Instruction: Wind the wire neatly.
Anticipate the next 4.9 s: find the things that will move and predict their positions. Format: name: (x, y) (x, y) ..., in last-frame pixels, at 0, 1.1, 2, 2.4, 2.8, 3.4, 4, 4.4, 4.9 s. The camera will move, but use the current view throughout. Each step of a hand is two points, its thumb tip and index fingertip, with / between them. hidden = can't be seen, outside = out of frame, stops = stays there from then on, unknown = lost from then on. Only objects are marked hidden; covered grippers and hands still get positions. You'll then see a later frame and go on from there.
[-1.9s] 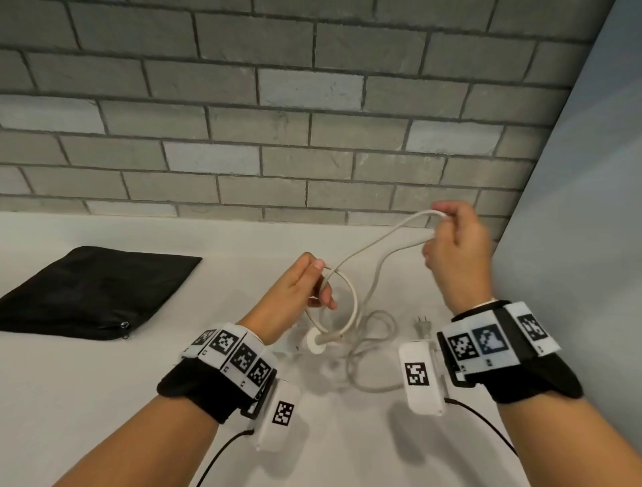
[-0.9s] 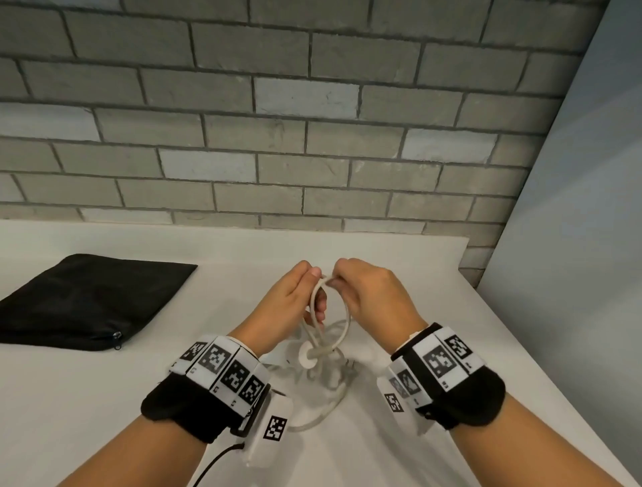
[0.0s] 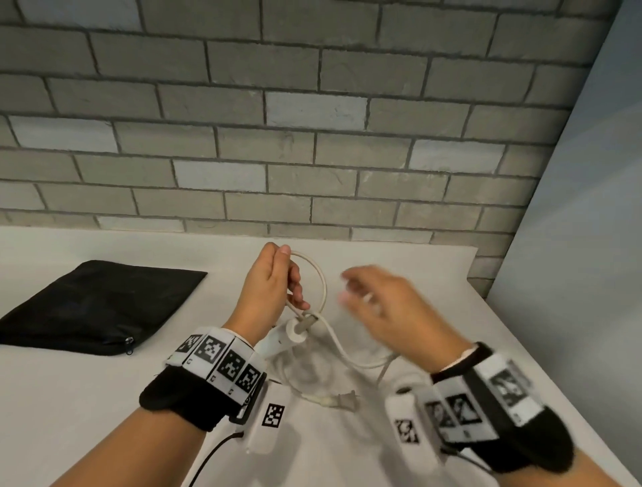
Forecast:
white hair dryer with power cord: (304, 321) (305, 328) (308, 317) (289, 303) (260, 307) (278, 308) (296, 297) (279, 303) (278, 286)
left hand: (288, 244)/(292, 265) (287, 249)/(287, 272) (306, 247)/(309, 256) (295, 235)/(306, 225) (269, 231)/(275, 258) (287, 230)/(317, 249) (311, 247)/(333, 267) (291, 237)/(311, 221) (296, 237)/(298, 197)
right hand: (342, 295)/(338, 274) (367, 300)/(342, 263) (395, 284)/(393, 273) (326, 260)/(315, 272) (342, 253)/(336, 248) (295, 316)/(306, 322) (322, 259)/(314, 256) (292, 316)/(284, 305) (305, 326)/(292, 319)

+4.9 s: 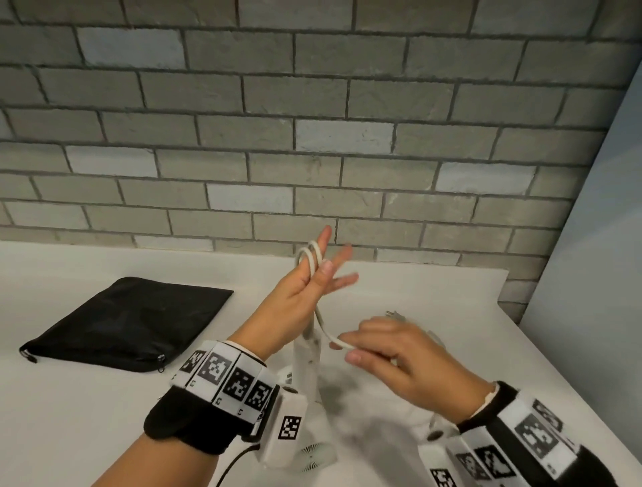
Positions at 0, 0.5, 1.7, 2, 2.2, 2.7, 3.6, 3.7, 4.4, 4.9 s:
white hair dryer with power cord: (314, 311) (327, 318) (328, 315) (308, 310) (290, 295) (310, 282) (336, 307) (330, 306) (335, 310) (332, 301)
left hand: (333, 264)/(333, 223) (352, 271)/(355, 314) (357, 277)/(354, 315) (324, 254)/(316, 299) (299, 242)/(299, 281) (341, 266)/(327, 304) (344, 269)/(314, 290) (338, 265)/(309, 289) (336, 270)/(339, 297) (333, 263)/(341, 271)
right hand: (342, 354)/(327, 345) (347, 256)/(335, 259) (353, 243)/(340, 242) (324, 312)/(310, 293) (325, 358)/(313, 348) (376, 304)/(371, 300) (340, 276)/(323, 251) (332, 278)/(310, 263) (343, 287)/(330, 285) (342, 283)/(332, 266)

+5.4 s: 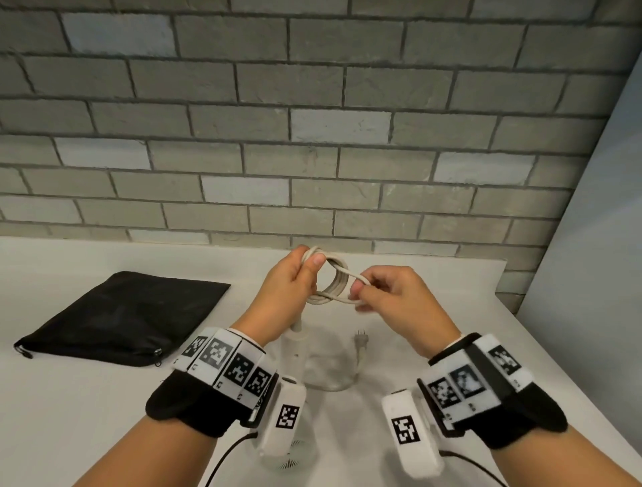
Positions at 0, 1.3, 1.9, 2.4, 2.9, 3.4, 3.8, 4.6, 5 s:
white hair dryer with power cord: (324, 286) (320, 287) (331, 281) (330, 281) (313, 252) (374, 288) (372, 325) (366, 334) (360, 332)
left hand: (320, 248)/(318, 268) (313, 247)/(315, 264) (323, 248)/(325, 267) (323, 245)/(328, 258) (303, 215)/(308, 227) (369, 270)/(370, 275) (368, 295)/(371, 313) (357, 309)/(370, 328) (348, 308)/(362, 320)
right hand: (357, 286)/(350, 294) (348, 393)/(347, 384) (315, 291)/(319, 313) (380, 357)/(401, 365) (421, 334)/(426, 340) (360, 310)/(354, 302) (402, 342)/(394, 349) (366, 329)/(360, 313) (363, 324)/(354, 324)

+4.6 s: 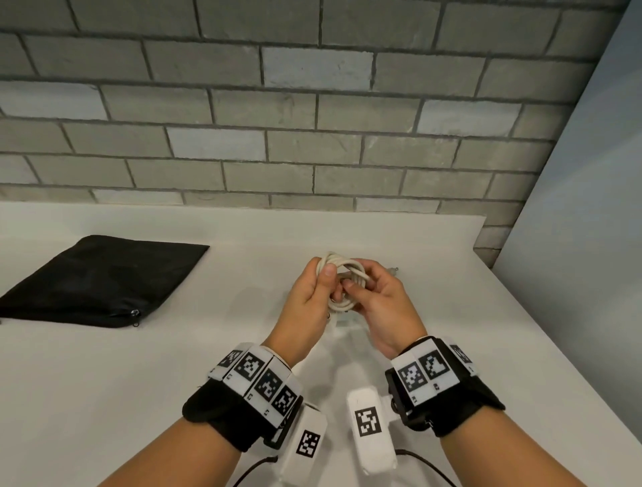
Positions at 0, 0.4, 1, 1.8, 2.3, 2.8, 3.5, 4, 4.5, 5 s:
white hair dryer with power cord: (343, 284) (337, 283) (353, 283) (328, 251) (322, 250) (312, 242) (331, 252) (335, 266) (348, 278) (348, 277)
left hand: (333, 259)/(346, 277) (325, 259)/(338, 270) (339, 259)/(347, 265) (306, 212)/(309, 220) (300, 211)/(307, 219) (294, 204)/(303, 214) (322, 223)/(330, 236) (320, 223)/(324, 248) (340, 231)/(359, 243) (350, 237)/(352, 262)
right hand: (343, 281)/(338, 265) (341, 275)/(332, 276) (342, 276)/(340, 272) (376, 285)/(362, 282) (372, 316)/(377, 324) (398, 363)/(398, 361) (329, 274)/(323, 287) (343, 290)/(350, 310) (338, 254)/(331, 255) (349, 276)/(349, 269)

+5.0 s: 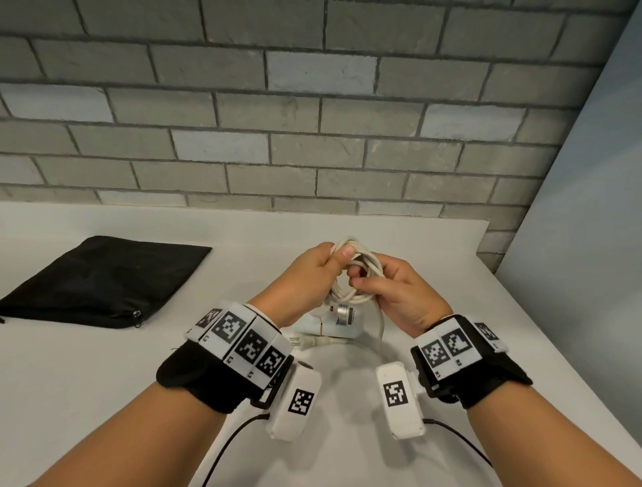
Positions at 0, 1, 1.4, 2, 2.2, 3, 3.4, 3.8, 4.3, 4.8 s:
white hair dryer with power cord: (349, 281) (349, 286) (349, 285) (330, 279) (325, 279) (337, 282) (351, 291) (333, 282) (341, 283) (334, 278)
left hand: (352, 241)/(353, 266) (360, 267)/(354, 277) (357, 272)/(345, 274) (331, 259)/(316, 263) (325, 261)/(312, 267) (336, 265)/(326, 280) (357, 273)/(347, 277) (330, 261)/(322, 270) (343, 268)/(333, 274) (338, 266)/(326, 273)
right hand: (350, 280)/(350, 273) (360, 271)/(363, 282) (359, 288)/(376, 290) (387, 258)/(379, 256) (386, 259)/(388, 261) (382, 209)/(362, 179) (350, 221)/(342, 203) (418, 204)/(387, 237) (476, 184)/(444, 205) (432, 184)/(424, 175)

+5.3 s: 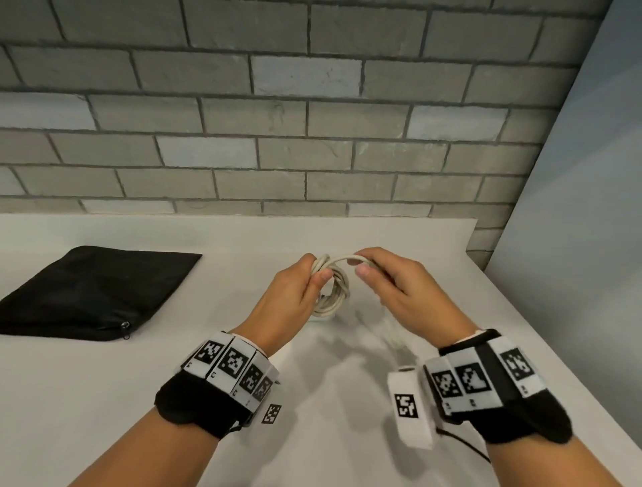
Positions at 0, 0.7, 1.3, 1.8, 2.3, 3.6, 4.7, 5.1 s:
white hair dryer with power cord: (330, 287) (329, 295) (333, 292) (324, 278) (315, 272) (315, 274) (331, 287) (335, 289)
left hand: (329, 264)/(319, 279) (328, 270)/(324, 288) (331, 273)/(324, 284) (321, 258)/(315, 265) (302, 248)/(304, 262) (302, 249)/(311, 263) (324, 274)/(322, 278) (330, 283)/(331, 282)
right hand: (355, 267)/(345, 260) (342, 284)/(329, 275) (332, 298)/(333, 267) (354, 292)/(359, 269) (387, 283)/(381, 292) (350, 273)/(340, 272) (330, 295)/(338, 256) (337, 299)/(346, 285)

